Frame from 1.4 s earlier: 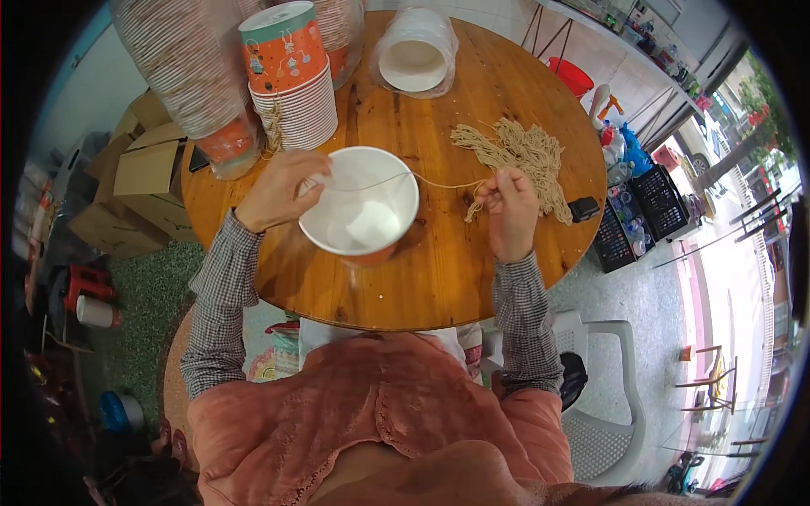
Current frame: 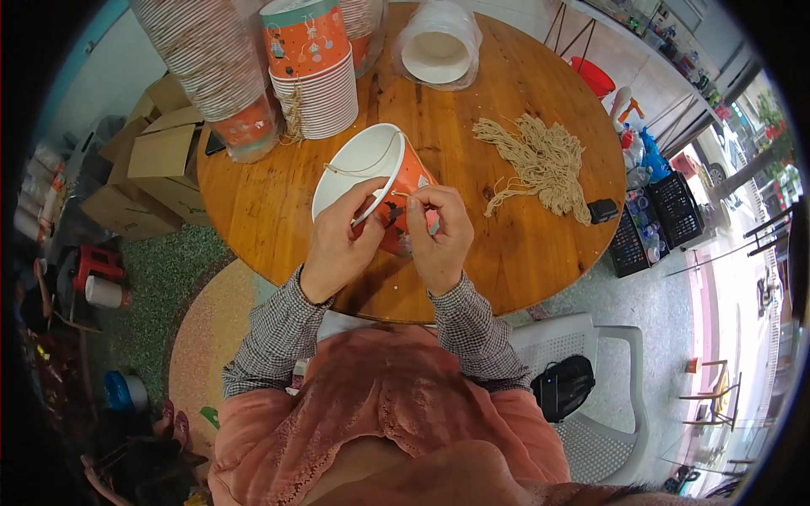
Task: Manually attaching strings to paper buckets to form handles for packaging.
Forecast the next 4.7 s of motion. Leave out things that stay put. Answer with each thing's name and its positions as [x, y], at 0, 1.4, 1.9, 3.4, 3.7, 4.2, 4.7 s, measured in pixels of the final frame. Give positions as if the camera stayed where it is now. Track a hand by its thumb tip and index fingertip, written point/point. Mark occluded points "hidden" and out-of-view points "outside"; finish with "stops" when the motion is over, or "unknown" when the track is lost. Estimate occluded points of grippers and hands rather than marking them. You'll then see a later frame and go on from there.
orange printed paper bucket: [376, 187] [409, 184] [403, 181] [404, 182] [402, 184] [407, 184] [414, 190]
piece of tan twine: [373, 164] [399, 172] [409, 170] [409, 171] [405, 177] [417, 181] [424, 185]
left hand: [370, 215]/[383, 180] [410, 217]/[413, 211] [414, 220]/[413, 205] [420, 220]/[418, 220] [409, 214]/[404, 215] [415, 212]/[422, 214] [409, 201]/[424, 206]
right hand: [413, 203]/[420, 197] [426, 221]/[428, 210] [426, 210]/[427, 204] [439, 215]/[440, 208] [452, 219]/[454, 214] [435, 211]/[433, 204] [437, 219]/[437, 210]

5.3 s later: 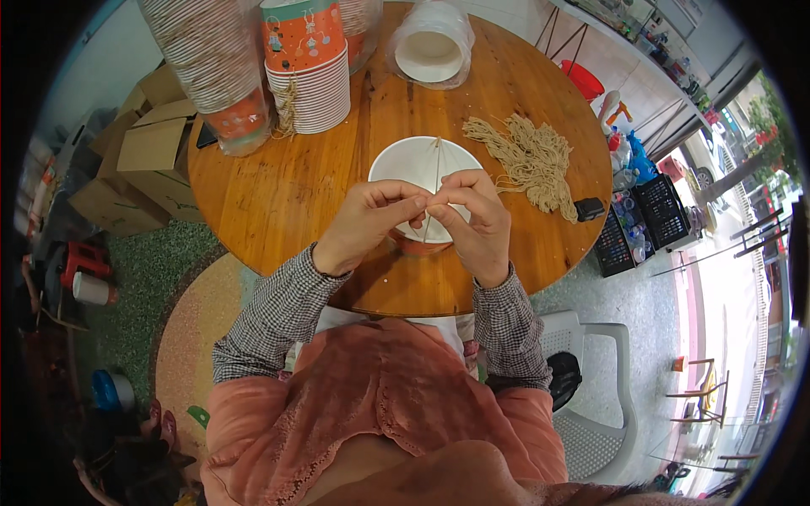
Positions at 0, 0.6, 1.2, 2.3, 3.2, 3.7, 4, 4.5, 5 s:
orange printed paper bucket: [427, 187] [433, 190] [421, 186] [413, 183] [411, 184] [421, 202] [421, 200] [418, 119] outside
piece of tan twine: [437, 183] [442, 179] [434, 179] [421, 178] [417, 179] [472, 196] [475, 216] [377, 132] [298, 16]
left hand: [421, 202]/[432, 204] [416, 197]/[424, 196] [407, 197]/[407, 190] [400, 199]/[405, 193] [412, 201]/[404, 200] [404, 254]/[401, 252] [399, 255]/[392, 248] [358, 145]/[354, 142] [341, 121]/[346, 116]
right hand: [433, 209]/[435, 200] [431, 199]/[429, 189] [419, 201]/[425, 194] [417, 196]/[418, 184] [419, 189]/[417, 180] [509, 158]/[511, 148] [493, 201]/[493, 195] [436, 196]/[455, 171] outside

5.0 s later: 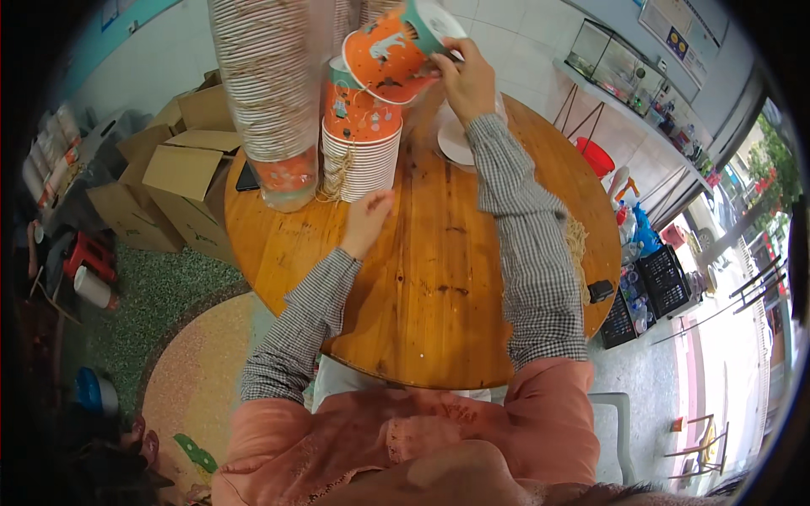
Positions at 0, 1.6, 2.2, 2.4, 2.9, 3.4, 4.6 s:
orange printed paper bucket: [397, 53] [359, 99] stops
orange printed paper bucket: [456, 142] [464, 144] [456, 140] [461, 143] [423, 214] stops
left hand: [388, 199]/[391, 193] [394, 235]/[394, 231] [393, 235]/[393, 232] [394, 237]/[394, 233] [387, 215]/[379, 191] [384, 229]/[379, 203] [450, 254]/[445, 259]
right hand: [437, 56]/[446, 47] [485, 161]/[495, 159] [486, 151]/[491, 155] [487, 155]/[491, 159] [468, 242]/[472, 238] [506, 269]/[512, 269] [465, 262]/[468, 260]

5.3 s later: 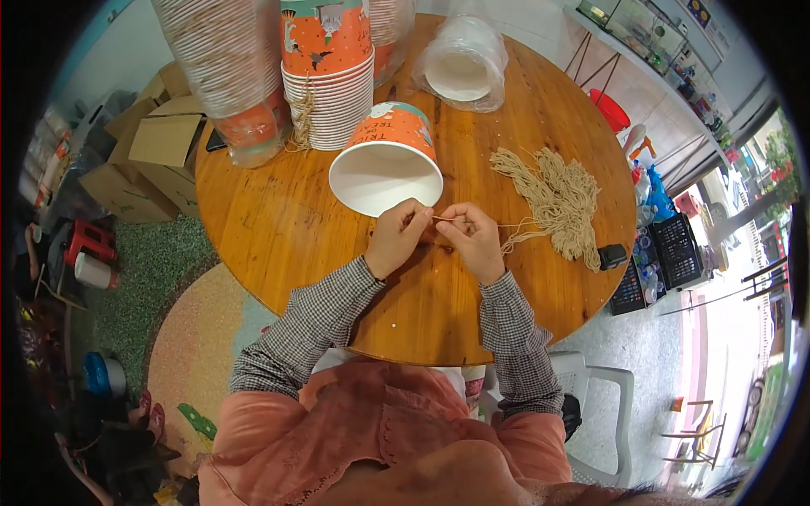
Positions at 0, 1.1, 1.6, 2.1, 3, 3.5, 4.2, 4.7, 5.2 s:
orange printed paper bucket: [386, 161] [386, 161] [387, 164] [413, 158] [394, 156] [377, 159] [377, 159] [377, 159] [397, 157]
piece of tan twine: [506, 226] [508, 228] [505, 226] [495, 218] [490, 219] [483, 213] [490, 219] [498, 222] [492, 217]
left hand: [431, 211]/[429, 223] [428, 215]/[426, 213] [420, 216]/[424, 188] [418, 204]/[420, 183] [394, 202]/[392, 193] [401, 201]/[396, 212] [413, 208]/[408, 206] [415, 207]/[411, 201] [413, 205]/[411, 183]
right hand: [444, 222]/[447, 221] [445, 222]/[446, 221] [461, 184]/[457, 181] [440, 199]/[440, 195] [428, 206]/[431, 204] [421, 208]/[420, 205] [429, 209]/[429, 209] [435, 207]/[435, 207] [438, 191]/[440, 188]

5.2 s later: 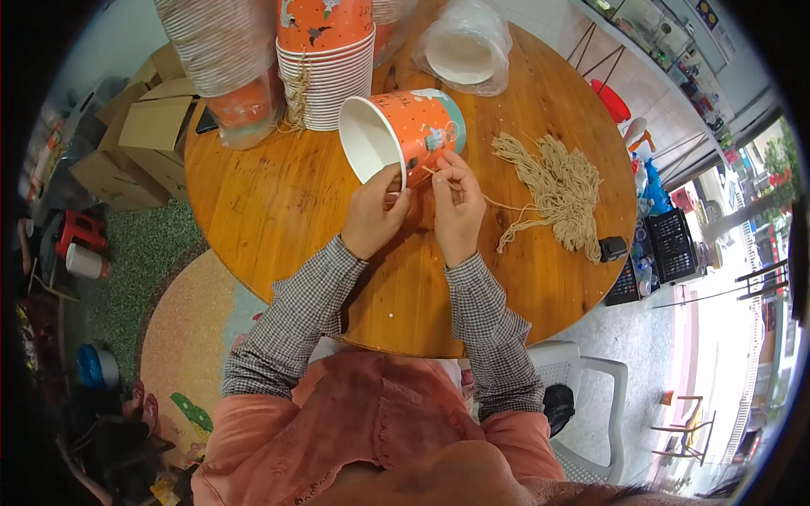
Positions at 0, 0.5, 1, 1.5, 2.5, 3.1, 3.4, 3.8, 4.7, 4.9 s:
orange printed paper bucket: [400, 137] [400, 139] [384, 145] [363, 164] [421, 354] [392, 341] [399, 335] [422, 359] [448, 377] [453, 387]
piece of tan twine: [495, 204] [489, 202] [483, 200] [481, 201] [421, 261] [409, 244] [417, 240] [436, 243] [439, 301] [439, 299]
left hand: [411, 189]/[410, 166] [411, 196]/[406, 165] [405, 193]/[408, 185] [401, 200]/[397, 195] [405, 247]/[408, 242] [398, 246]/[409, 219] [410, 240]/[415, 225] [430, 239]/[424, 244] [440, 253]/[436, 261] [441, 253]/[436, 263]

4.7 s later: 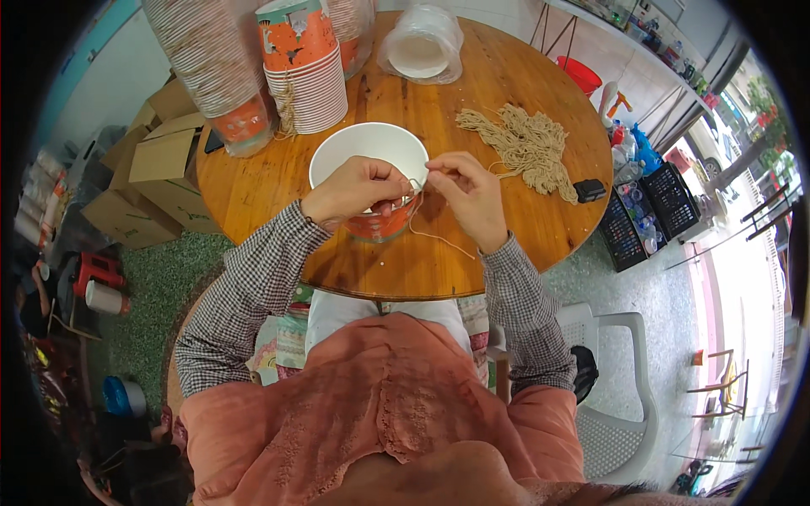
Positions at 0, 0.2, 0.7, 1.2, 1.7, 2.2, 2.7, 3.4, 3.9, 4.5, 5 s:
piece of tan twine: [415, 229] [414, 226] [415, 226] [418, 222] [420, 228] [420, 228] [413, 232] [415, 233] [418, 235] [407, 186] [410, 197]
left hand: [407, 187]/[407, 195] [407, 185]/[406, 195] [410, 187]/[410, 192] [404, 184]/[398, 191] [406, 181]/[404, 192] [402, 188]/[399, 193] [408, 182]/[408, 192] [407, 182]/[406, 190] [403, 180]/[402, 182] stops
right hand: [429, 180]/[426, 169] [427, 192]/[424, 178] [427, 183]/[429, 179] [435, 204]/[434, 196] [442, 189]/[441, 185] [447, 183]/[449, 179] [419, 185]/[419, 181] [416, 186]/[412, 182] [414, 186]/[415, 182] [410, 191]/[414, 187] [414, 191]/[415, 191]

